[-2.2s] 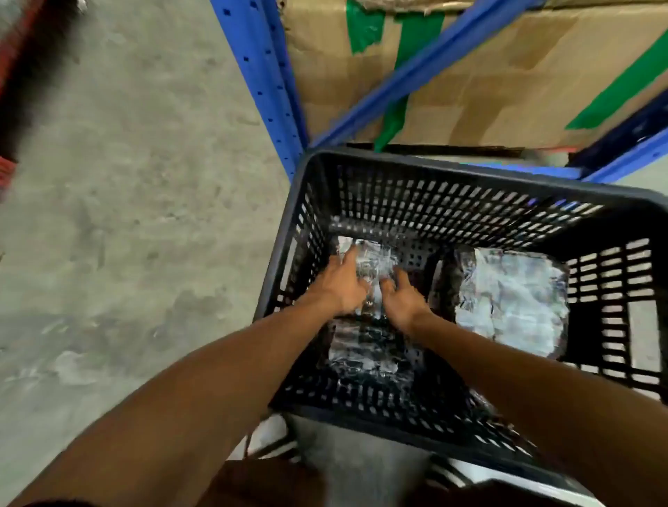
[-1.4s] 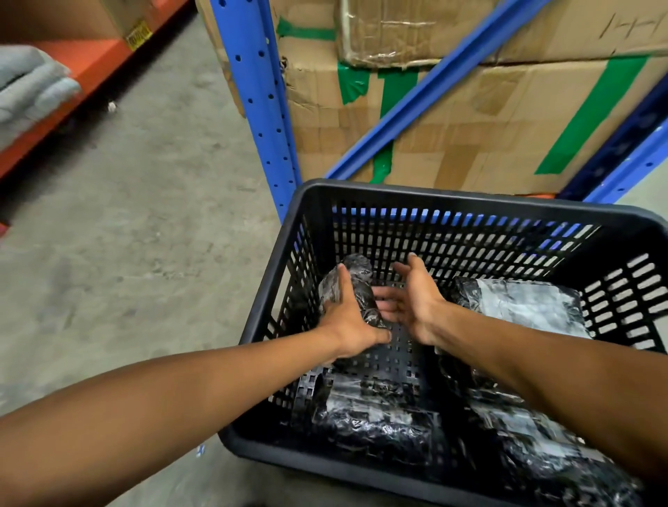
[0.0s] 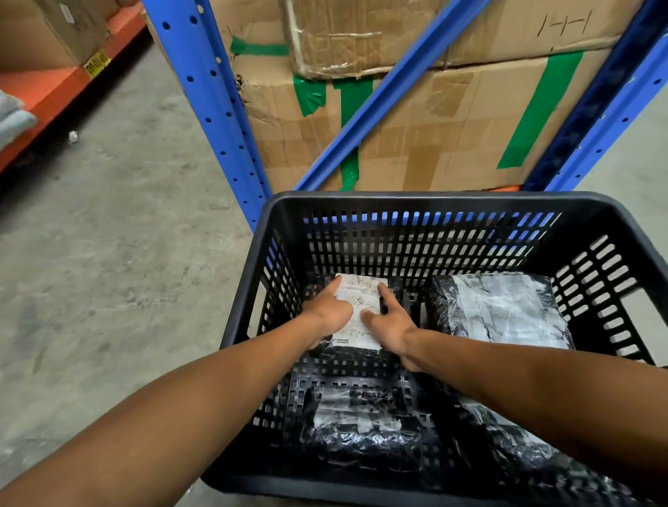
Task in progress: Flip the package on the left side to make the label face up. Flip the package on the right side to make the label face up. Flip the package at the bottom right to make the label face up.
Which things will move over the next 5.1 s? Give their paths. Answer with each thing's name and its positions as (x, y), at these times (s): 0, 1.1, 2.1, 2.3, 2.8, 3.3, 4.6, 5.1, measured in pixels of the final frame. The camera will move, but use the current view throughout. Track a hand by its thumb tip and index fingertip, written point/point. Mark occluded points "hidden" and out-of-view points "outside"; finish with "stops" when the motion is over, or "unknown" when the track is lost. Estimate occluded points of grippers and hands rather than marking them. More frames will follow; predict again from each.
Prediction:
black plastic-wrapped package with white label: (355, 312) (400, 350) (400, 350) (400, 350) (400, 350) (400, 350) hidden hidden
black plastic-wrapped package with white label: (501, 310) (509, 332) (519, 267) (527, 250) (449, 257) (443, 313) (371, 333) (370, 373)
black plastic-wrapped package with white label: hidden hidden (507, 364) (507, 364) (507, 364) (507, 364) (507, 364) (501, 334)
left hand: (339, 312)/(339, 273) (492, 313)/(461, 266) (444, 228)/(445, 191) (480, 151)/(445, 133) (396, 187)/(386, 168) (385, 237)/(382, 186) (356, 295)/(368, 263) (472, 320)/(480, 279)
right hand: (363, 311)/(380, 280) (524, 313)/(539, 277) (489, 243)/(524, 169) (454, 248)/(535, 129) (448, 254)/(462, 194) (441, 256)/(449, 221) (406, 282)/(396, 266) (508, 313)/(521, 287)

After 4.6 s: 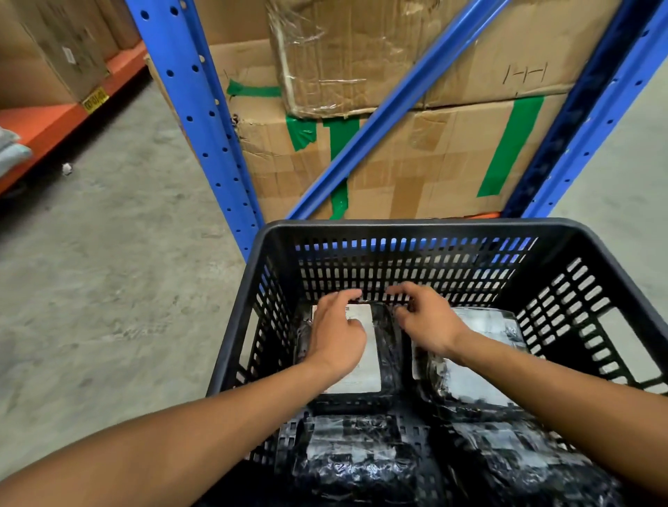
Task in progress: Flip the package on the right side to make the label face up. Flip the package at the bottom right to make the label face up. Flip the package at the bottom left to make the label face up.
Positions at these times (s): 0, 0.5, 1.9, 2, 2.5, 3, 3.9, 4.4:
black plastic-wrapped package with white label: (362, 355) (353, 392) stops
black plastic-wrapped package with white label: (478, 361) (490, 355) (429, 282) (429, 289) (410, 295) (371, 326) (344, 326) (344, 326)
black plastic-wrapped package with white label: hidden hidden (476, 403) (476, 403) (476, 403) (476, 403) (476, 403) (477, 356)
left hand: (348, 320)/(359, 288) (461, 342)/(467, 302) (434, 238)/(380, 186) (409, 240)/(379, 188) (364, 242)/(357, 196) (353, 296)/(339, 251) (404, 300)/(420, 270) (453, 349)/(438, 310)
right hand: (397, 306)/(386, 291) (496, 334)/(507, 308) (431, 310)/(455, 229) (431, 299)/(437, 233) (419, 281)/(443, 225) (377, 306)/(398, 263) (430, 292)/(427, 277) (471, 340)/(481, 315)

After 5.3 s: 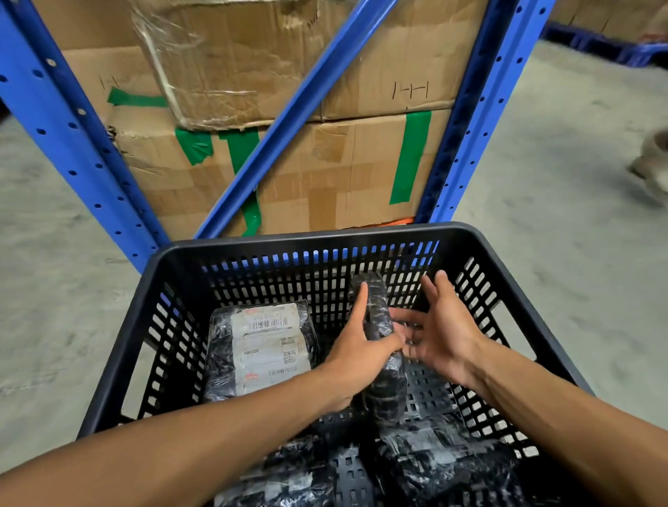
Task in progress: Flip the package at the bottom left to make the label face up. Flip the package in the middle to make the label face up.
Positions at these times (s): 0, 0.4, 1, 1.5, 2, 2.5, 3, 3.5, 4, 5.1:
black plastic-wrapped package with white label: (380, 345) (346, 327) (257, 357) (246, 354) (248, 344) (263, 344) (239, 334) (278, 336) (410, 368) (400, 387)
left hand: (410, 335)/(366, 276) (339, 314)/(324, 248) (259, 324)/(245, 268) (240, 328)/(231, 276) (237, 316)/(222, 274) (247, 315)/(237, 267) (331, 310)/(339, 272) (265, 313)/(243, 261) (379, 362)/(376, 345) (430, 502)/(416, 457)
right hand: (434, 270)/(404, 274) (367, 295)/(366, 267) (288, 306)/(308, 263) (268, 312)/(292, 265) (268, 308)/(285, 269) (294, 306)/(293, 276) (360, 336)/(357, 318) (301, 325)/(318, 276) (410, 346)/(410, 329) (458, 455)/(458, 445)

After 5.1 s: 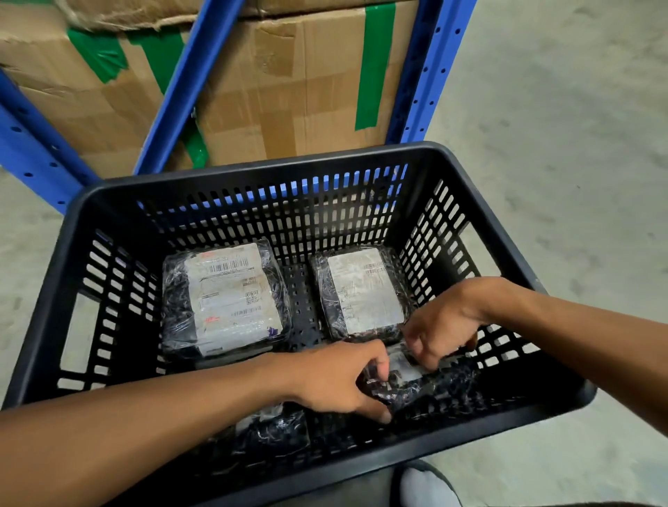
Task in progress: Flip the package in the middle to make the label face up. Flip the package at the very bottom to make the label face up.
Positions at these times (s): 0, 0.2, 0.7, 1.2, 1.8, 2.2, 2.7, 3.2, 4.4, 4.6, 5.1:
black plastic-wrapped package with white label: (420, 378) (412, 388) (369, 318) (310, 192) (273, 202) (343, 262) (364, 284) (369, 290) (341, 334) stops
black plastic-wrapped package with white label: (261, 431) (261, 431) (261, 431) (261, 431) (261, 431) (261, 431) (261, 431) (261, 431) (241, 380) (224, 315) (248, 258)
left hand: (397, 415)/(385, 378) (390, 398)/(388, 373) (350, 246)/(364, 250) (306, 179)/(272, 90) (288, 178)/(231, 102) (343, 248)/(314, 202) (356, 280)/(337, 241) (356, 290)/(356, 258) (202, 341)/(201, 340) (166, 247)/(187, 217) (204, 221)/(173, 143)
right hand: (425, 372)/(425, 363) (433, 378)/(426, 364) (404, 311)/(389, 272) (369, 130)/(343, 108) (343, 192)/(355, 117) (360, 237)/(368, 198) (370, 268)/(378, 235) (373, 267)/(378, 236) (269, 373)/(242, 329) (258, 253)/(232, 232) (248, 170)/(243, 130)

